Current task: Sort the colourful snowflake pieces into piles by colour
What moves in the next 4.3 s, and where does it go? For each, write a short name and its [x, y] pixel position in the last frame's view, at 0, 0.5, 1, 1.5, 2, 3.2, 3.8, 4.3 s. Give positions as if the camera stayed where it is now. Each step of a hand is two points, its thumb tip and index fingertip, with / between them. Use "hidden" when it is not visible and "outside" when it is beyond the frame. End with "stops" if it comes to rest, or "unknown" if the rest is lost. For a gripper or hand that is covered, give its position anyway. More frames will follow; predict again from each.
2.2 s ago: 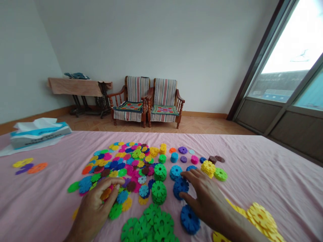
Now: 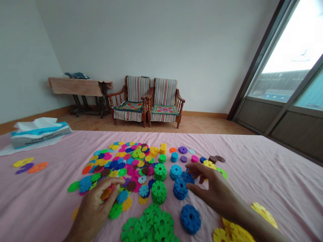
dark blue snowflake stack: [191, 219] [191, 219] [191, 219] [190, 219] [191, 213] [197, 187] [196, 187] [195, 189]
blue snowflake piece: [187, 178] [195, 189] [190, 217] hidden hidden hidden hidden hidden
right hand: [188, 183]/[187, 167] [200, 192]/[190, 181] [201, 230]/[185, 206] [198, 231]/[183, 205] [197, 223]/[187, 198] [197, 193]/[199, 177] [200, 195]/[199, 177] [202, 197]/[199, 178]

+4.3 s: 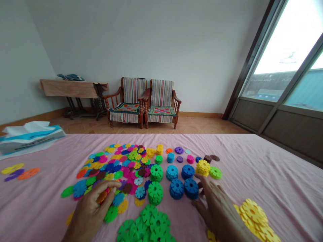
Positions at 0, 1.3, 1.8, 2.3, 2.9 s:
left hand: [117, 188]/[119, 186] [111, 187]/[115, 184] [105, 183]/[110, 178] [105, 218]/[111, 205] [117, 194]/[125, 178]
right hand: [198, 196]/[194, 178] [177, 200]/[170, 173] [190, 206]/[185, 192] unknown

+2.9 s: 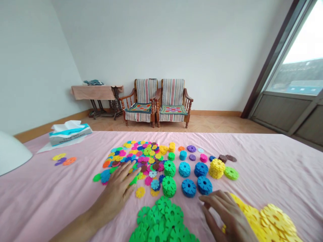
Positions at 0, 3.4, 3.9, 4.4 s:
pile of green snowflakes: [163, 222] [165, 216] [163, 217] [161, 217]
pile of mixed-colour snowflakes: [132, 167] [118, 167] stops
left hand: [136, 183]/[142, 170] [160, 229]/[158, 215] unknown
right hand: [207, 208]/[201, 204] [184, 229]/[178, 217] unknown

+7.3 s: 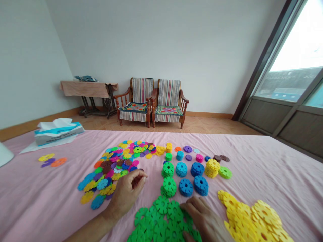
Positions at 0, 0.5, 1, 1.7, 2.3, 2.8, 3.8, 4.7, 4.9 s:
handful of green snowflakes: hidden [173, 215] [176, 216] [175, 220] [176, 220] [177, 220] [176, 219] [170, 184] [169, 182]
right hand: [192, 231]/[179, 211] [172, 220]/[169, 208] [185, 234]/[174, 204] outside/[174, 212] [181, 239]/[173, 212] [182, 234]/[174, 206] [177, 238]/[172, 203] [176, 193]/[173, 175] [172, 190]/[171, 171]

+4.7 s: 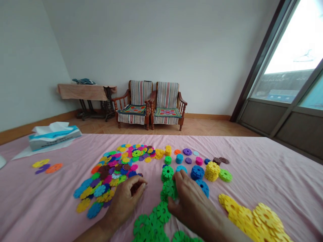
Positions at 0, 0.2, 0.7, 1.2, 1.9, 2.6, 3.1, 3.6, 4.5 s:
pile of yellow snowflakes: [253, 222] [253, 222] [253, 222] [253, 222] [253, 222] [253, 222] [256, 224] [258, 226] [270, 210]
left hand: [147, 184]/[147, 188] [147, 184]/[148, 187] [147, 185]/[147, 188] [153, 196]/[162, 194] [154, 198]/[161, 202] [142, 194]/[150, 200] [142, 191]/[148, 196] stops
right hand: [176, 198]/[173, 179] [173, 195]/[170, 175] [173, 193]/[172, 172] [177, 206]/[178, 215] [172, 207]/[174, 213] [179, 208]/[172, 211] unknown

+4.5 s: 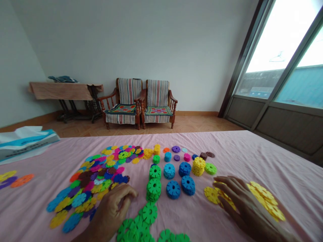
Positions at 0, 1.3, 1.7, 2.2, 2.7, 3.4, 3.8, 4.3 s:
yellow snowflake stack: [198, 167] [196, 167] [195, 169] [200, 178] [199, 176] [200, 179] [200, 179] [198, 174]
pile of yellow snowflakes: [247, 198] [254, 195] stops
right hand: [220, 198]/[213, 187] [196, 171]/[193, 163] [195, 172]/[192, 168] [204, 184]/[197, 177] [204, 185]/[196, 175] [204, 192]/[197, 177] [202, 186]/[194, 176] [195, 174]/[191, 168]

